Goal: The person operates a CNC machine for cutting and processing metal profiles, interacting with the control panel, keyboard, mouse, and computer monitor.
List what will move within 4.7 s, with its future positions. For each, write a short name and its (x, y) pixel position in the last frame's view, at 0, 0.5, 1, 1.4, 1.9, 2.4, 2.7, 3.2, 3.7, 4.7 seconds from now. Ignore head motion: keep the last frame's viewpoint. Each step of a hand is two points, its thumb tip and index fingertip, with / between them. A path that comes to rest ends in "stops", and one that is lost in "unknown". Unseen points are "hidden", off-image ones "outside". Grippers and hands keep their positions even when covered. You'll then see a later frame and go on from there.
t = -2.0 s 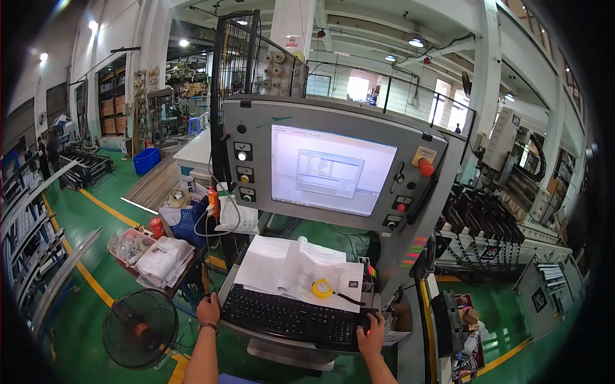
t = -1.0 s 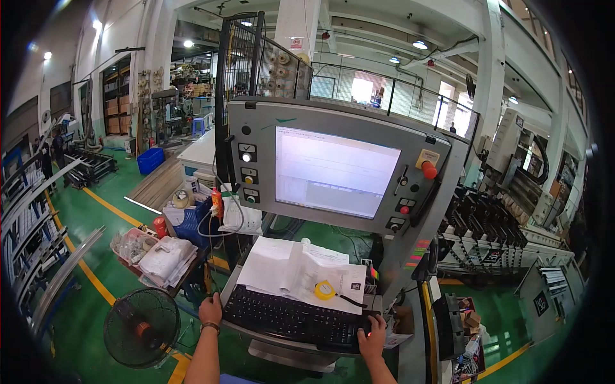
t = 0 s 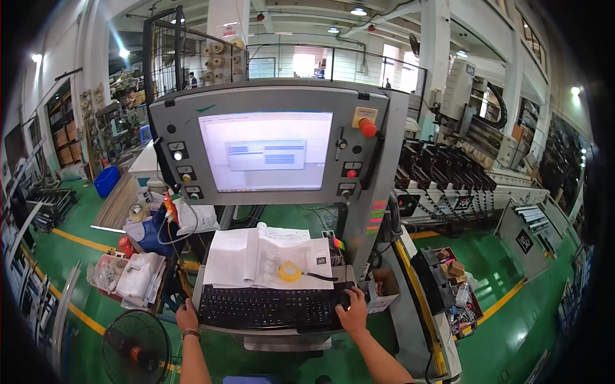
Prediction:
left hand: (187, 299)/(189, 308) (186, 298)/(189, 308) (186, 298)/(189, 308) (186, 298)/(189, 308) (186, 298)/(190, 309) (186, 298)/(189, 308) (186, 297)/(189, 308) (187, 297)/(189, 307) (178, 297)/(175, 297) (180, 295)/(177, 293)
right hand: (341, 307)/(349, 291) (339, 306)/(346, 291) (340, 306)/(346, 292) (340, 306)/(346, 291) (325, 317)/(323, 308) (324, 319)/(321, 313) (325, 318)/(322, 313) (319, 318)/(316, 312) (349, 297)/(361, 284) (343, 307)/(357, 292)

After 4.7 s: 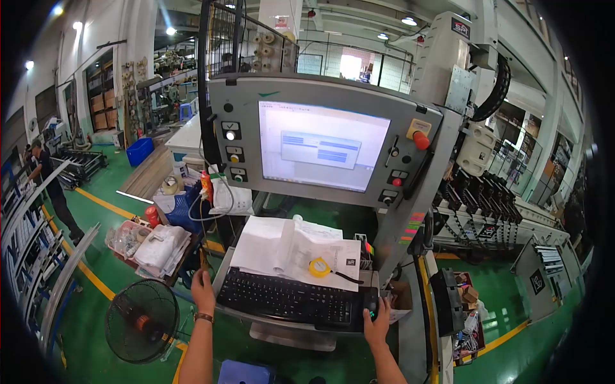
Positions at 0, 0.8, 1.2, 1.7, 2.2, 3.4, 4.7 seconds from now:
left hand: (206, 273)/(203, 270) (211, 273)/(211, 280) stops

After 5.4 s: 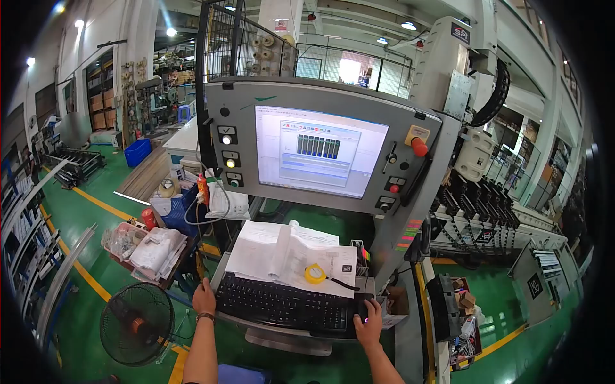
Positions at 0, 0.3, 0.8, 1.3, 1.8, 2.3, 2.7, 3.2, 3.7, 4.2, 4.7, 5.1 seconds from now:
right hand: (357, 317)/(367, 302) (359, 316)/(367, 302) (358, 316)/(369, 301) (327, 333)/(336, 318) (319, 335)/(328, 324) (320, 335)/(329, 324) (296, 329)/(304, 314) (299, 336)/(305, 320) (324, 336)/(332, 321) (323, 330)/(330, 317) (326, 325)/(334, 316) (299, 319)/(306, 307)

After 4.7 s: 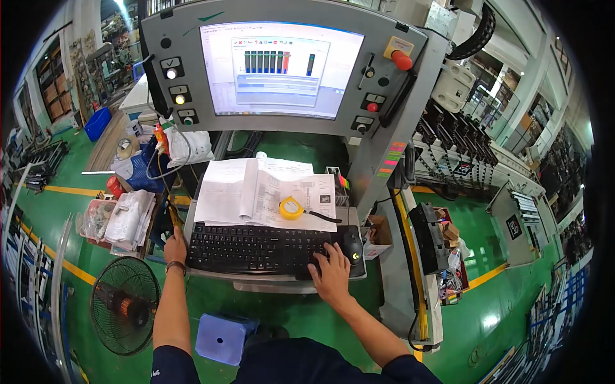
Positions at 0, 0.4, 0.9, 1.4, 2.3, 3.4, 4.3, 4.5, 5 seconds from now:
right hand: (311, 267)/(318, 256) (280, 265)/(286, 250) (284, 284)/(288, 268) (313, 282)/(319, 264) (303, 270)/(307, 258) (287, 285)/(290, 267) (309, 276)/(315, 259) (311, 269)/(318, 255) (306, 275)/(310, 262)

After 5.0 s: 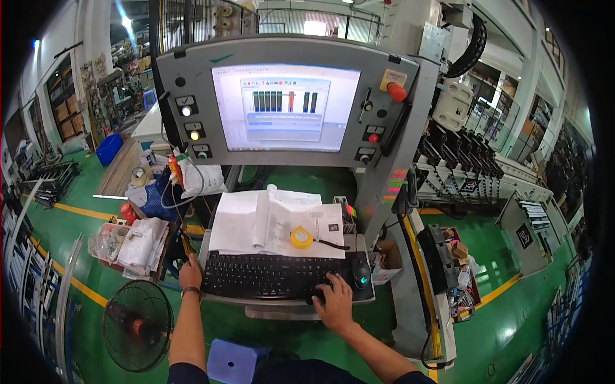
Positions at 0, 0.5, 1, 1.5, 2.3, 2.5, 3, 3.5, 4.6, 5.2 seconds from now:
right hand: (316, 299)/(320, 286) (288, 302)/(294, 286) (300, 307)/(304, 291) (318, 299)/(323, 286) (305, 294)/(309, 279) (287, 297)/(291, 282) (300, 309)/(301, 292) (320, 302)/(326, 285) (285, 298)/(289, 280) (311, 304)/(317, 286)

